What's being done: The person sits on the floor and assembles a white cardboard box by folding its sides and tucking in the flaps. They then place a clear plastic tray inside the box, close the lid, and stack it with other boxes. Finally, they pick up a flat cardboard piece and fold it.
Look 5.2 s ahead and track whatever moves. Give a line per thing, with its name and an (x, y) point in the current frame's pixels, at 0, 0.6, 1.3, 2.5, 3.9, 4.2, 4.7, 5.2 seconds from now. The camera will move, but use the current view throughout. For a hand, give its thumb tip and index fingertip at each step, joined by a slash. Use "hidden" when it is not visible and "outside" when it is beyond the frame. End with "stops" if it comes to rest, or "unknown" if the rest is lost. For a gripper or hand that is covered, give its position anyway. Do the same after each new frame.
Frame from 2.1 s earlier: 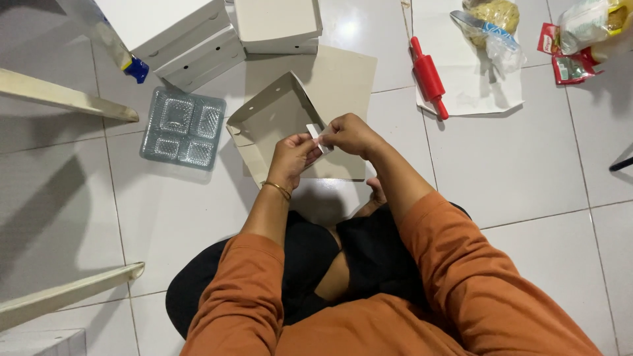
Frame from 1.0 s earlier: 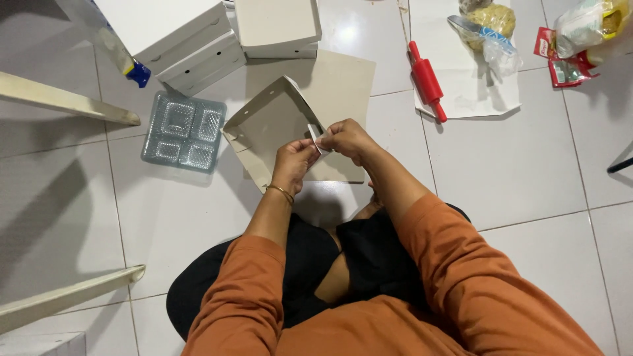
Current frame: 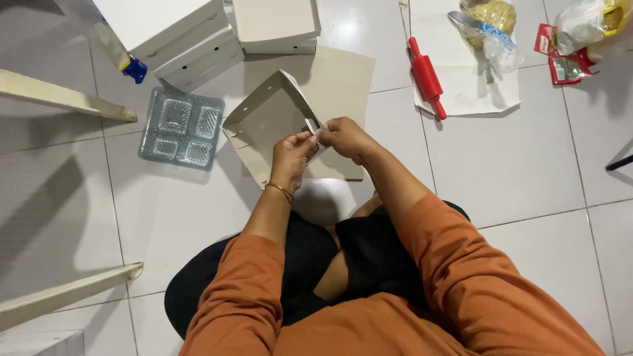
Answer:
brown-lined cardboard box base: (271, 126) (275, 118) (267, 117) (319, 93) (309, 139) (307, 143) (303, 141) (308, 144)
left hand: (316, 138)/(312, 133) (312, 141)/(310, 132) (312, 134)/(312, 126) (293, 143)/(259, 123) (256, 131)/(238, 112) (250, 134)/(249, 114) (253, 119)/(250, 110) (260, 128)/(258, 121)
right hand: (321, 138)/(323, 145) (318, 139)/(323, 139) (316, 138)/(317, 136) (383, 103)/(384, 89) (366, 122)/(358, 112) (356, 128)/(350, 112) (330, 134)/(336, 112) (303, 117)/(303, 97)

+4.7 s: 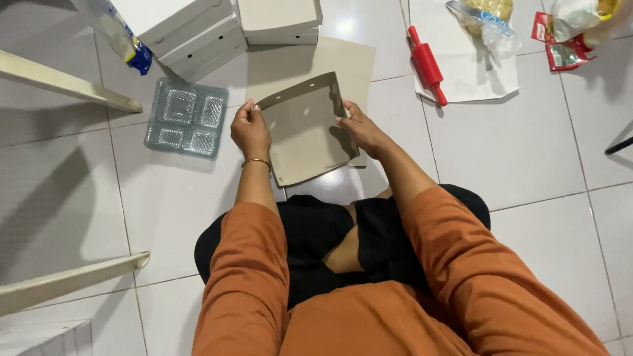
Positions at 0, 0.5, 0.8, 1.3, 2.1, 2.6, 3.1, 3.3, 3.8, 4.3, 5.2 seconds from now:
brown-lined cardboard box base: (305, 129) (308, 133) (316, 128) (318, 121) (342, 129) stops
stack of clear plastic trays: (187, 119) (187, 119) (187, 119) (187, 119) (187, 119) (187, 119) (190, 124) (210, 123) (243, 114) (250, 111) (246, 98)
left hand: (255, 108)/(251, 100) (262, 118)/(260, 112) (268, 113)/(264, 104) (272, 110)/(266, 97) (260, 117)/(253, 115) (197, 150)/(207, 162) (198, 140)/(209, 151) (221, 144)/(237, 142) (241, 135)/(242, 143) (248, 130)/(250, 129) (248, 116)/(243, 117)
right hand: (332, 118)/(337, 98) (304, 105)/(304, 85) (273, 104)/(268, 91) (270, 96)/(273, 100) (288, 96)/(286, 82) (225, 98)/(227, 88) (237, 108)/(232, 101) (257, 112)/(253, 105) (273, 139)/(273, 133) (268, 137)/(267, 136) (265, 118)/(267, 123)

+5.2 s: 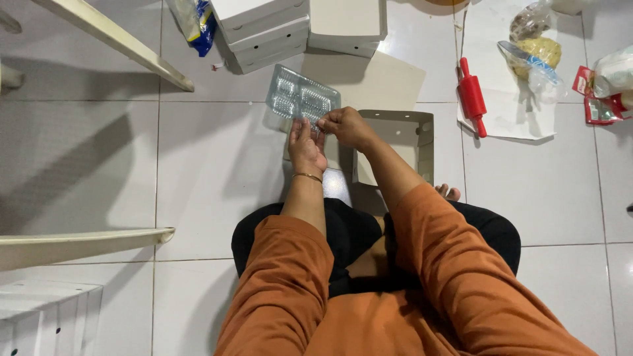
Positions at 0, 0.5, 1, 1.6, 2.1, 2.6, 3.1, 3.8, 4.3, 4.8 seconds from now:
stack of clear plastic trays: (303, 99) (298, 103) (297, 111) (319, 91) stops
single clear plastic tray: hidden hidden (329, 68) (358, 66) (350, 56) (360, 57) (358, 54) (364, 56) (324, 69) (336, 69)
left hand: (305, 116)/(296, 116) (307, 121)/(293, 120) (304, 125)/(271, 137) (352, 110)/(340, 98) (345, 102)/(329, 89) (353, 108)/(334, 90) (349, 105)/(333, 88) (343, 104)/(334, 87) (299, 97)/(301, 85) (378, 111)/(357, 93)
right hand: (319, 121)/(318, 126) (317, 124)/(312, 116) (366, 87)/(359, 78) (354, 117)/(351, 102) (347, 109)/(341, 98) (348, 114)/(342, 102) (346, 120)/(344, 101) (351, 112)/(341, 103) (384, 87)/(399, 68) (371, 107)/(376, 91)

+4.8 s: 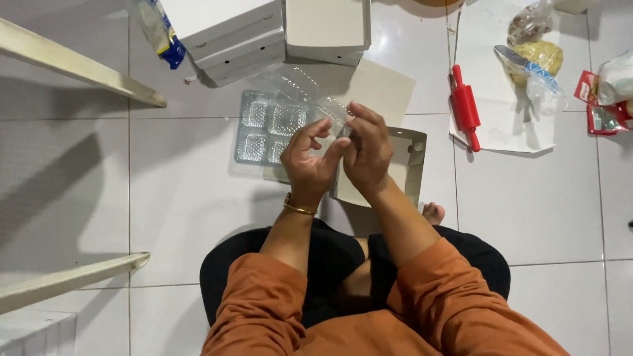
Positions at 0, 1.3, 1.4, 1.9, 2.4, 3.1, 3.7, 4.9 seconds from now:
brown-lined cardboard box base: (383, 166) (383, 166) (383, 166) (383, 166) (374, 167) (339, 127) (337, 124) (339, 129)
single clear plastic tray: (302, 97) (286, 78) (288, 76) (289, 75) (366, 102) (361, 83) (337, 128) (332, 132)
left hand: (350, 141)/(328, 121) (308, 123)/(314, 110) (305, 121)/(311, 113) (307, 120)/(307, 120) (360, 155)/(340, 149) (306, 137)/(298, 135) (313, 143)/(297, 127) (318, 134)/(300, 113)
right hand: (341, 140)/(348, 120) (323, 139)/(320, 117) (319, 141)/(319, 118) (311, 145)/(316, 122) (410, 122)/(412, 104) (400, 117)/(399, 108) (377, 142)/(381, 123) (332, 79)/(336, 66)

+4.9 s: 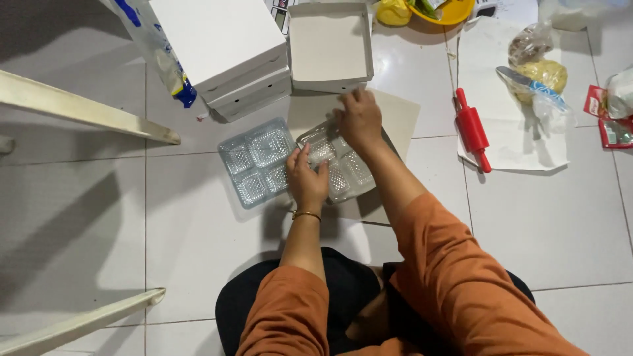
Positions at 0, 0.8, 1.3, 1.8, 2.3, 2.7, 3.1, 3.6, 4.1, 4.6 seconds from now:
brown-lined cardboard box base: (346, 158) (349, 157) (359, 184) (357, 174) (350, 163) (346, 159) (342, 155) (337, 151) hidden hidden
white cardboard box lid: (330, 44) (362, 58) (366, 113) (358, 140) (349, 146) (339, 143) (338, 141) (340, 132) (337, 144) (336, 146)
single clear plastic tray: (339, 161) (345, 159) (355, 183) hidden hidden hidden hidden hidden hidden hidden
left hand: (326, 164)/(307, 145) (327, 159)/(312, 144) (334, 161)/(309, 149) (353, 184)/(344, 185) (343, 189)/(317, 186) (326, 182)/(307, 180) (326, 182)/(301, 177) (315, 180)/(305, 169) (330, 190)/(323, 191) (307, 151)/(279, 139)
right hand: (337, 111)/(340, 99) (382, 97)/(382, 92) (415, 123)/(419, 105) (401, 142)/(403, 128) (389, 152)/(391, 139) (381, 158)/(384, 139) (378, 156)/(384, 139) (378, 151)/(385, 135) (380, 150)/(383, 132) (374, 154)/(383, 138)

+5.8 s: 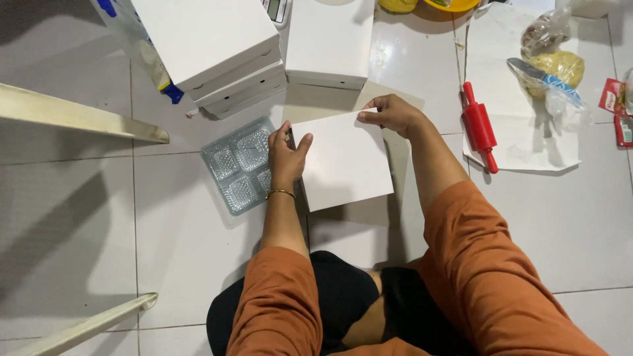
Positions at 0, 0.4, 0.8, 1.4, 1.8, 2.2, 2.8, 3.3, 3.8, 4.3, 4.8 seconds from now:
white cardboard box lid: (342, 159) (344, 158) (358, 158) (362, 159) (366, 159) (368, 159) (367, 158) (364, 154) (344, 141) (347, 140) (369, 54)
left hand: (310, 137)/(287, 123) (288, 140)/(289, 124) (302, 140)/(302, 127) (310, 128)/(314, 122) (317, 128)/(318, 119) (324, 131)/(321, 121) (318, 127)/(317, 117) (313, 128)/(298, 126) (312, 131)/(301, 123) (310, 138)/(296, 125) (309, 135)/(302, 129)
right hand: (358, 119)/(365, 116) (329, 113)/(331, 107) (298, 140)/(310, 125) (315, 119)/(320, 122) (325, 110)/(328, 122) (324, 109)/(331, 124) (320, 109)/(329, 124) (314, 104)/(324, 116) (343, 93)/(347, 86) (384, 143)/(382, 140) (408, 86)/(409, 78)

